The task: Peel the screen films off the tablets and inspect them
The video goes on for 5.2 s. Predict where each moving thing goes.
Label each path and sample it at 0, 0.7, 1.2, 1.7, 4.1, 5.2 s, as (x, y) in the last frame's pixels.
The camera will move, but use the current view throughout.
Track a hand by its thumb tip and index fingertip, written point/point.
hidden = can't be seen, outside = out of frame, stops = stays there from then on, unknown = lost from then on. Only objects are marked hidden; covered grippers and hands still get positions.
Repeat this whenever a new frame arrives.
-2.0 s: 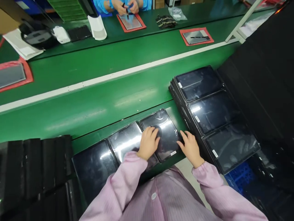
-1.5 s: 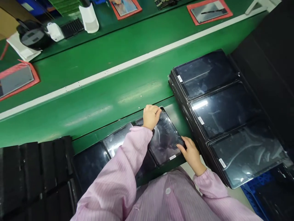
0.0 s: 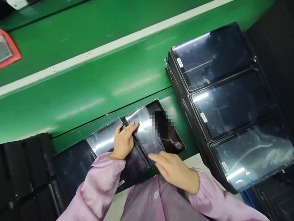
grey tablet with black screen: (157, 133) (157, 133) (157, 133) (157, 133) (116, 152) (112, 185)
grey tablet with black screen: (115, 153) (115, 153) (115, 153) (115, 153) hidden (104, 185)
grey tablet with black screen: (76, 173) (76, 173) (76, 173) (76, 173) hidden (77, 206)
clear screen film: (143, 135) (138, 99) (145, 112) (153, 124) hidden hidden
left hand: (128, 133)/(138, 126) (131, 123)/(133, 122) unknown
right hand: (157, 161)/(148, 158) (187, 107)/(185, 98) (280, 168)/(286, 158) (269, 179)/(265, 165) (98, 181)/(103, 155) outside/(77, 212)

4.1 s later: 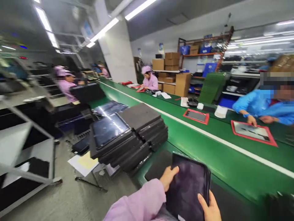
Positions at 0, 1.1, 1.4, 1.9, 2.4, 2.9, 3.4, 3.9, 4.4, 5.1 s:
grey tablet with black screen: (187, 187) (198, 203) (200, 209) (203, 212) (208, 214) (194, 206) (182, 184) (184, 204) (186, 200) (186, 200)
grey tablet with black screen: hidden (198, 198) (200, 203) (204, 211) (209, 212) (193, 202) (187, 170) (187, 207) (189, 204) (190, 204)
grey tablet with black screen: hidden (200, 190) (202, 195) (204, 197) (207, 197) (195, 194) (189, 166) (192, 206) (193, 197) (194, 197)
left hand: (179, 168)/(179, 170) (189, 198)/(185, 180) (190, 204)/(187, 183) (190, 206)/(188, 182) (196, 205)/(191, 183) (188, 200)/(189, 180) (183, 159)/(180, 162) (191, 162)/(193, 159) (193, 166)/(194, 160) (194, 166)/(194, 159)
right hand: (197, 191)/(197, 182) (212, 209)/(214, 195) (214, 215)/(215, 198) (214, 214)/(216, 196) (219, 215)/(219, 196) (213, 216)/(215, 196) (196, 204)/(200, 194) (194, 179)/(193, 179) (196, 165)/(195, 162) (196, 167)/(196, 163)

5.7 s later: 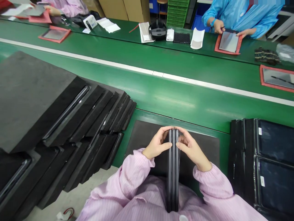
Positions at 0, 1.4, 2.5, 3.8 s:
grey tablet with black screen: (170, 170) (169, 171) (176, 185) (188, 182)
grey tablet with black screen: (173, 170) (173, 170) (181, 185) (195, 183)
grey tablet with black screen: (177, 170) (177, 170) (187, 187) (202, 185)
left hand: (173, 146)/(173, 129) (173, 148)/(173, 127) (170, 158)/(179, 137) (181, 153)/(187, 129)
right hand: (175, 144)/(174, 128) (173, 142)/(174, 128) (190, 152)/(188, 130) (204, 158)/(214, 133)

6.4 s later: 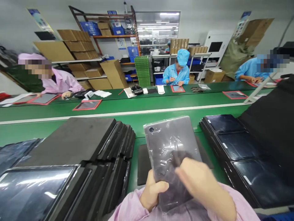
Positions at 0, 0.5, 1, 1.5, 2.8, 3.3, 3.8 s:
grey tablet with black screen: hidden hidden hidden (149, 166) (177, 153) (170, 156) (168, 159)
grey tablet with black screen: (175, 161) (171, 158) (170, 160) (194, 149) (202, 151) stops
clear plastic back film: (174, 160) (172, 161) (170, 162) (194, 150) hidden hidden hidden
clear plastic back film: hidden hidden hidden (149, 166) (150, 155) (167, 156) (168, 159)
left hand: (169, 186)/(170, 171) (161, 188)/(159, 169) (156, 180)/(157, 166) (147, 173)/(144, 170) (172, 173)/(168, 164) (163, 175)/(163, 167) (145, 163)/(143, 162)

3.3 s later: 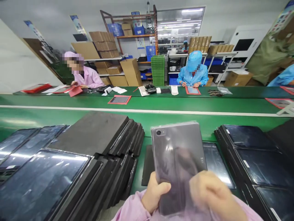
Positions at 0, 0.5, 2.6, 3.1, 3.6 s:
grey tablet with black screen: hidden (148, 168) (180, 154) (181, 154) (183, 154)
grey tablet with black screen: (180, 166) (177, 168) (216, 164) stops
left hand: (171, 186)/(171, 176) (153, 168)/(151, 165) (163, 176)/(163, 171) (163, 176)/(163, 169) (169, 180)/(170, 170)
right hand: (195, 191)/(201, 208) (192, 159)/(187, 158) unknown

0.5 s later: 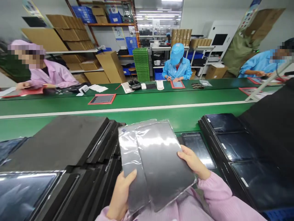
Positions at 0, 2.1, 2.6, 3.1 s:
grey tablet with black screen: (134, 169) (166, 149) stops
grey tablet with black screen: (164, 163) (200, 152) stops
left hand: (138, 168)/(138, 165) (151, 174)/(151, 169) (150, 174)/(151, 167) (155, 177)/(157, 167)

